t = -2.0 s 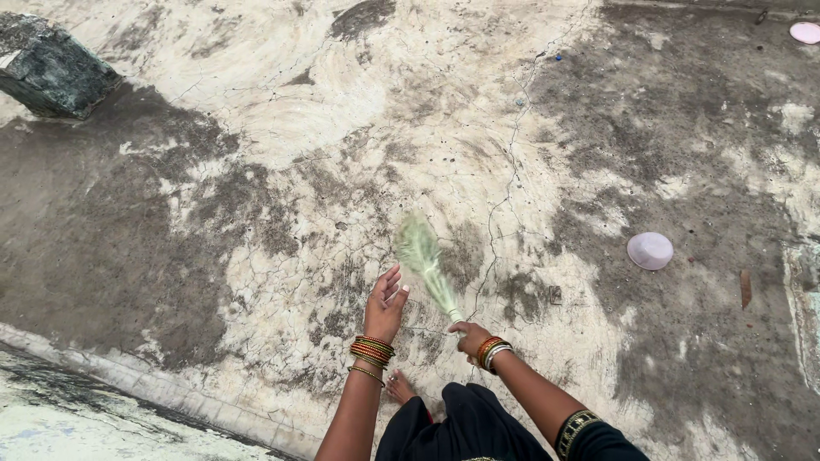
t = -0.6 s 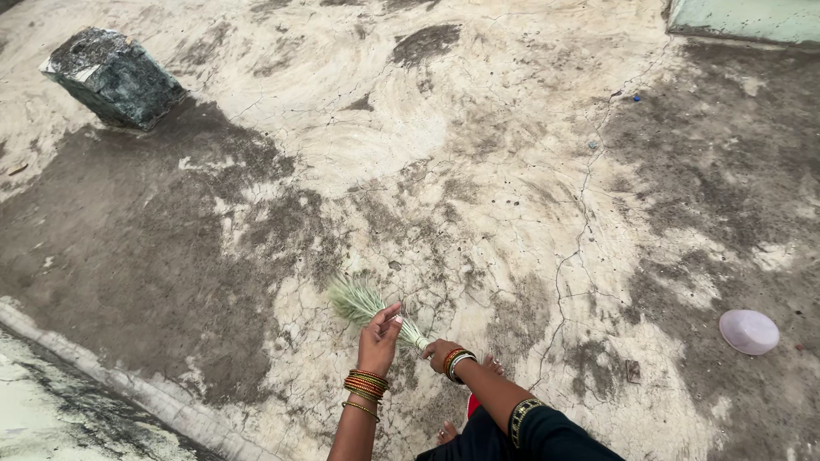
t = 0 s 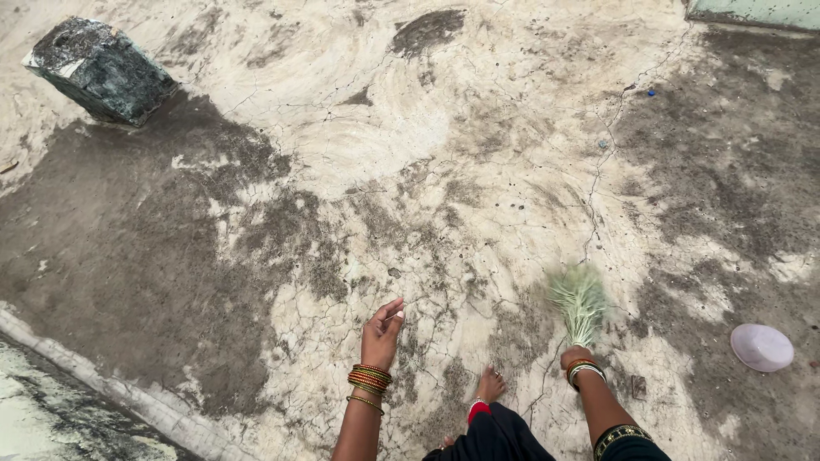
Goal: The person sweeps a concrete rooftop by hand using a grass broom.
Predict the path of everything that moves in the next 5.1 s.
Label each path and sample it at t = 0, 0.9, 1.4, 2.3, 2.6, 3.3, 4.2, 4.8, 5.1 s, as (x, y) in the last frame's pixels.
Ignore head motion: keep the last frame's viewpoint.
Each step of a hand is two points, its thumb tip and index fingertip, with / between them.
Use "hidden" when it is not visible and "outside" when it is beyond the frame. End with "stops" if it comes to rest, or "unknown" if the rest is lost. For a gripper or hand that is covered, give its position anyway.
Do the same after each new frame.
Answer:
green grass hand broom: (579, 310) (446, 281) (441, 279) (461, 250) (474, 226) (397, 221) (419, 143) (507, 137) (505, 117)
left hand: (400, 315)/(401, 299) (407, 261)/(405, 250) (380, 254)/(381, 243) (323, 230)/(327, 220) (318, 227)/(322, 217) (336, 193)/(338, 185) (419, 144)/(422, 140) (396, 102)/(401, 99) (387, 77)/(393, 75)
right hand: (562, 356)/(559, 353) (482, 326)/(469, 323) (476, 328)/(465, 324) (462, 298)/(465, 287) (428, 265)/(429, 256) (421, 259)/(418, 252) (445, 196)/(439, 190) (501, 167)/(504, 163) (458, 146)/(464, 143)

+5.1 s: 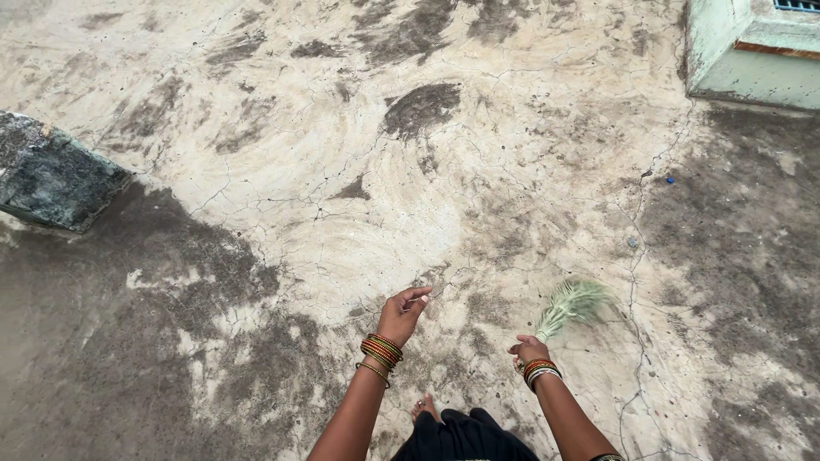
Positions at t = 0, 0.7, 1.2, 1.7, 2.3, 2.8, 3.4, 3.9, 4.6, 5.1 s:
green grass hand broom: (564, 309) (403, 279) (594, 273) (467, 186) (599, 219) (524, 140) (532, 148) (580, 114) (561, 102) (688, 115)
left hand: (425, 299)/(430, 290) (381, 246)/(387, 240) (431, 220)/(434, 217) (468, 188)/(474, 187) (492, 159)/(499, 158) (500, 115)/(508, 113) (486, 89)/(493, 88) (493, 81)/(499, 81) (515, 48)/(518, 49) (578, 37)/(583, 37)
right hand: (509, 347)/(512, 335) (437, 314)/(427, 307) (553, 295)/(557, 288) (486, 247)/(477, 240) (580, 255)/(579, 250) (503, 197)/(502, 191) (537, 184)/(537, 181) (532, 149)/(530, 146) (573, 135)/(570, 132) (630, 132)/(629, 136)

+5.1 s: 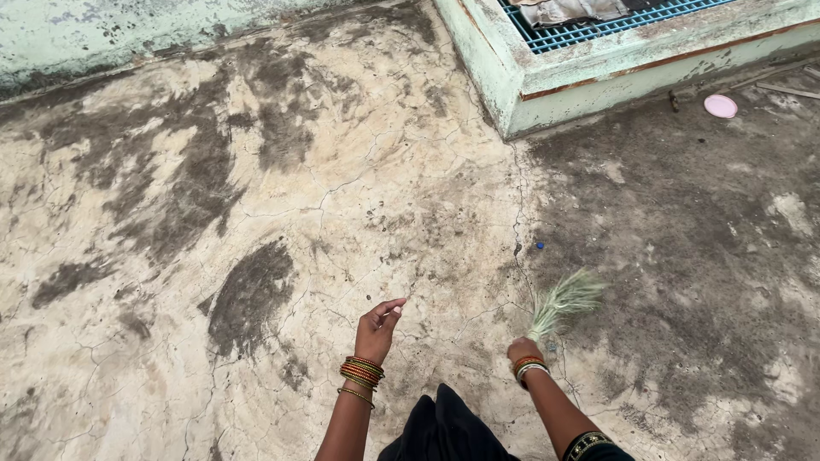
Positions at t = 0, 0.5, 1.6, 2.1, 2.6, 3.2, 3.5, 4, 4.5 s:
green grass hand broom: (557, 303) (425, 279) (435, 179) (479, 202) (598, 177) (524, 162) (620, 160) (560, 97) (589, 114)
left hand: (399, 312)/(404, 303) (431, 261)/(437, 255) (411, 173)/(417, 169) (414, 150)/(419, 147) (482, 126)/(487, 124) (522, 103)/(528, 102) (536, 94)/(543, 94) (556, 66)/(562, 67) (539, 34)/(544, 36)
right hand: (510, 348)/(510, 347) (465, 333)/(453, 322) (450, 247)/(442, 237) (505, 256)/(503, 245) (554, 218)/(554, 214) (546, 204)/(539, 197) (615, 197)/(607, 197) (553, 151)/(546, 144) (584, 154)/(583, 147)

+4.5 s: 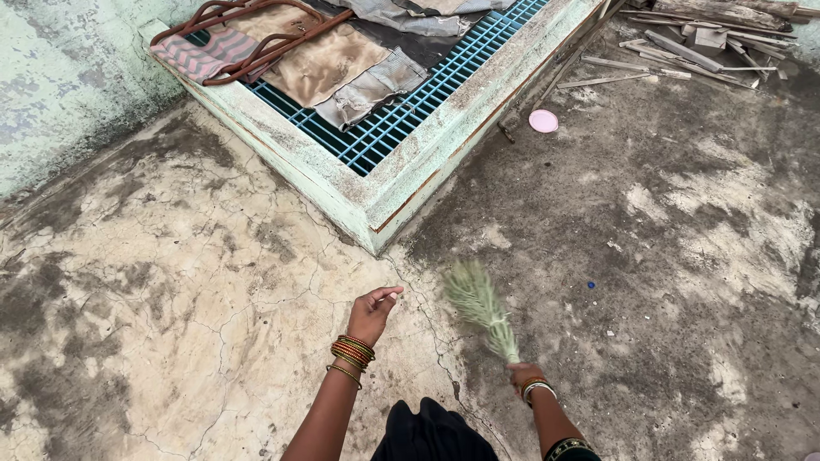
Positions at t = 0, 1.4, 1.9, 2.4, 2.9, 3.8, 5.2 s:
green grass hand broom: (486, 311) (491, 201) (463, 225) (558, 190) (465, 187) (470, 156) (535, 79)
left hand: (394, 298)/(401, 291) (400, 201)/(403, 197) (423, 165)/(428, 161) (443, 159)/(447, 157) (463, 108)/(468, 108) (445, 91)/(450, 93) (482, 63)/(486, 67)
right hand: (508, 377)/(500, 361) (487, 246)/(481, 238) (518, 263)/(505, 258) (543, 240)/(535, 237) (525, 206)/(512, 205) (503, 196)/(494, 192) (548, 112)/(543, 110)

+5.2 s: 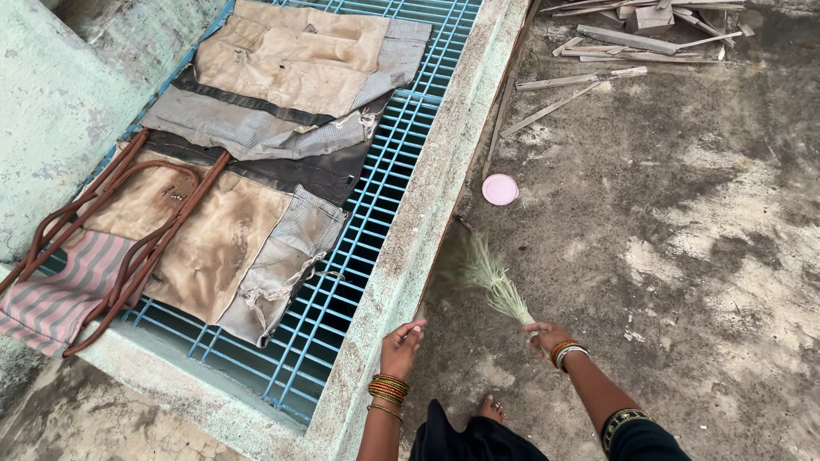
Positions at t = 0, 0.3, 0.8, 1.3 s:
green grass hand broom: (493, 280) (494, 269) (477, 297) (493, 300)
left hand: (418, 327)/(425, 321) (433, 328)/(438, 326) (452, 323)/(459, 325) (427, 304)/(429, 303)
right hand: (529, 338)/(520, 328) (488, 361)/(483, 348) (497, 375)/(483, 359) (457, 405)/(455, 385)

